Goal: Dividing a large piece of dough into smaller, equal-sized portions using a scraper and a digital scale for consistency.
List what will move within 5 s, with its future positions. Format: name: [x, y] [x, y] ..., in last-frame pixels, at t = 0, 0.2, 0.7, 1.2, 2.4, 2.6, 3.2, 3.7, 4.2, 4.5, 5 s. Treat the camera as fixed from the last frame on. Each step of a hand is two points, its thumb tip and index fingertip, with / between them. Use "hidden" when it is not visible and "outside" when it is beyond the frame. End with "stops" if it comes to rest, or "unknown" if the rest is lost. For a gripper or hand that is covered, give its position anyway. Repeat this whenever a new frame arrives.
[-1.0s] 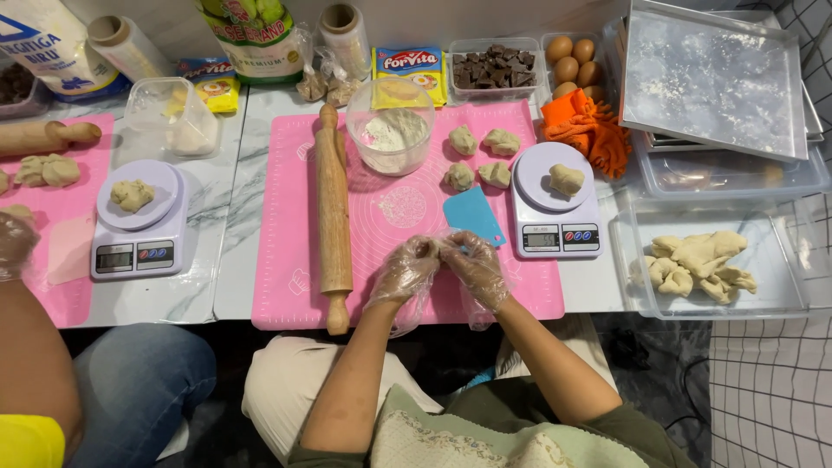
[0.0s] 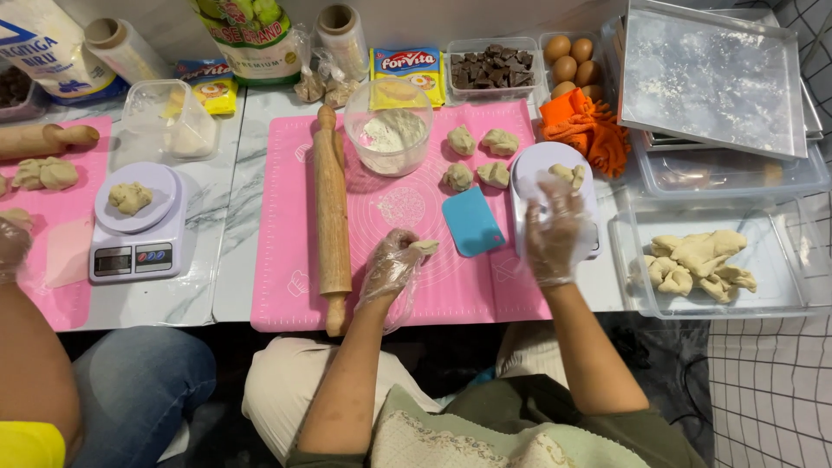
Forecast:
lumpy dough portion: [567, 177] [567, 177] [567, 177] [567, 177] [567, 177] [567, 177] [559, 178] [566, 169] [462, 176] [419, 182] [422, 182]
small dough scrap: [424, 246] [427, 249] [603, 225] [708, 243] hidden hidden hidden hidden hidden hidden hidden
left hand: [428, 251]/[425, 243] [434, 253]/[429, 245] [425, 253]/[426, 240] [414, 249]/[417, 237] [408, 252]/[417, 240] [409, 246]/[413, 236] [403, 242]/[404, 233] [376, 232]/[379, 221] [355, 222]/[361, 216] [354, 225]/[356, 220] [360, 228]/[363, 221]
right hand: [523, 199]/[527, 188] [436, 255]/[438, 236] [595, 230]/[601, 235] [691, 242]/[706, 241] [714, 250]/[708, 255] [694, 219]/[697, 218] [544, 170]/[565, 167] [579, 136]/[567, 144] [484, 153]/[480, 168] [419, 197]/[420, 184] [416, 182]/[423, 154]

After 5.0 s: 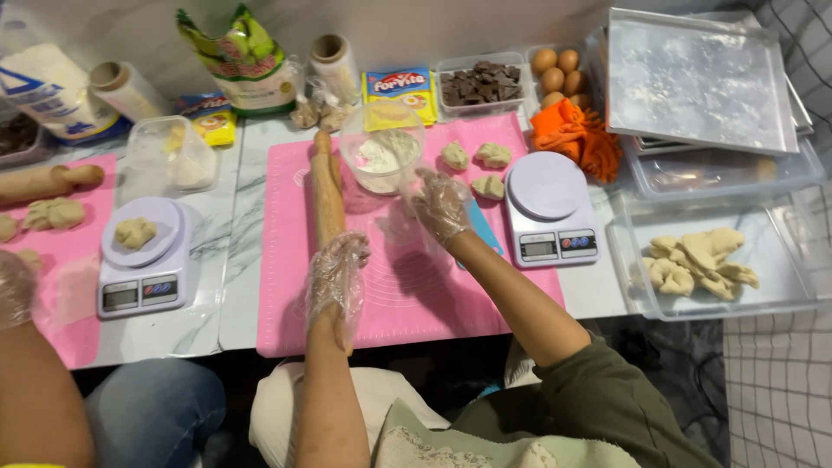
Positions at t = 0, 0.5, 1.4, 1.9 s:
right hand: [413, 199]/[418, 172] [697, 217]/[706, 204] [684, 281]/[696, 274] [741, 262]/[750, 252]

